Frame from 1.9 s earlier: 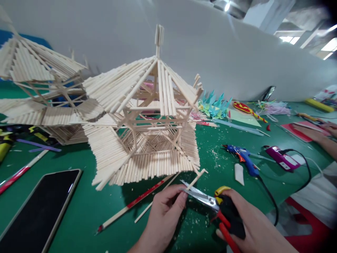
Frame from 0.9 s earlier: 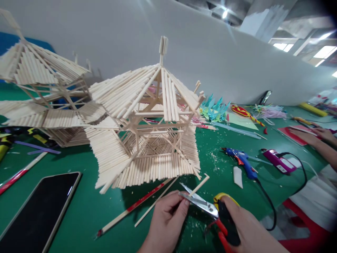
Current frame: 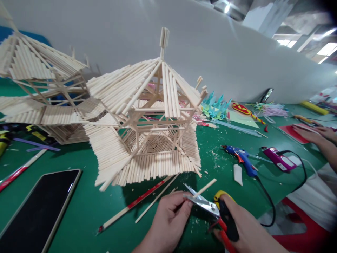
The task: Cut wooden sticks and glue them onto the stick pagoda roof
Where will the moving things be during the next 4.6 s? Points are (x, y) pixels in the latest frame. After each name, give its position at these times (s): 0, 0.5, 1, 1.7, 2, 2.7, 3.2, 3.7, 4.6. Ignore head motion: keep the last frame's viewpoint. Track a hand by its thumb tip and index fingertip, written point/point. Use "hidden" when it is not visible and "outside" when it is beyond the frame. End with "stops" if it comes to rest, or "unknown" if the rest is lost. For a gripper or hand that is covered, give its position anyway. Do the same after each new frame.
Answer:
red and yellow handled scissors: (216, 210) (216, 209) (214, 208) (215, 213) (214, 209) (223, 168) stops
short wooden stick: (203, 189) (204, 189) (201, 188) (203, 194) (202, 191) (202, 194) (194, 201) (192, 202) (191, 199)
left hand: (195, 200)/(201, 209) (196, 200)/(200, 207) (197, 200)/(201, 206) (194, 204)/(196, 216) (194, 198)/(195, 210) (193, 201)/(196, 207) (188, 207)/(191, 208) (185, 208)/(189, 209) (190, 203)/(192, 207)
right hand: (221, 227)/(219, 214) (219, 229)/(219, 212) (217, 231)/(216, 211) (219, 235)/(216, 212) (220, 233)/(218, 212) (231, 190)/(226, 176) (200, 203)/(195, 202) (198, 202)/(195, 205) (219, 200)/(212, 212)

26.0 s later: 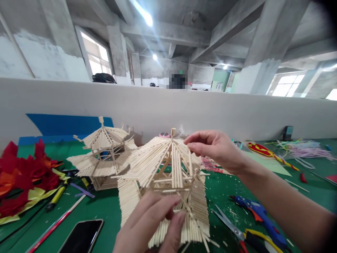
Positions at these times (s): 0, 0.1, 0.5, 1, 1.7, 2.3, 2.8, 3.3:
short wooden stick: (190, 163) (187, 164) (184, 169) (183, 171) (182, 169) (182, 167) stops
right hand: (188, 148)/(185, 148) (185, 151)/(182, 151) (184, 157)/(181, 159) (186, 158)/(182, 163) (187, 159)/(183, 164) (187, 154)/(180, 157) (189, 161)/(179, 161) (193, 159)/(180, 155)

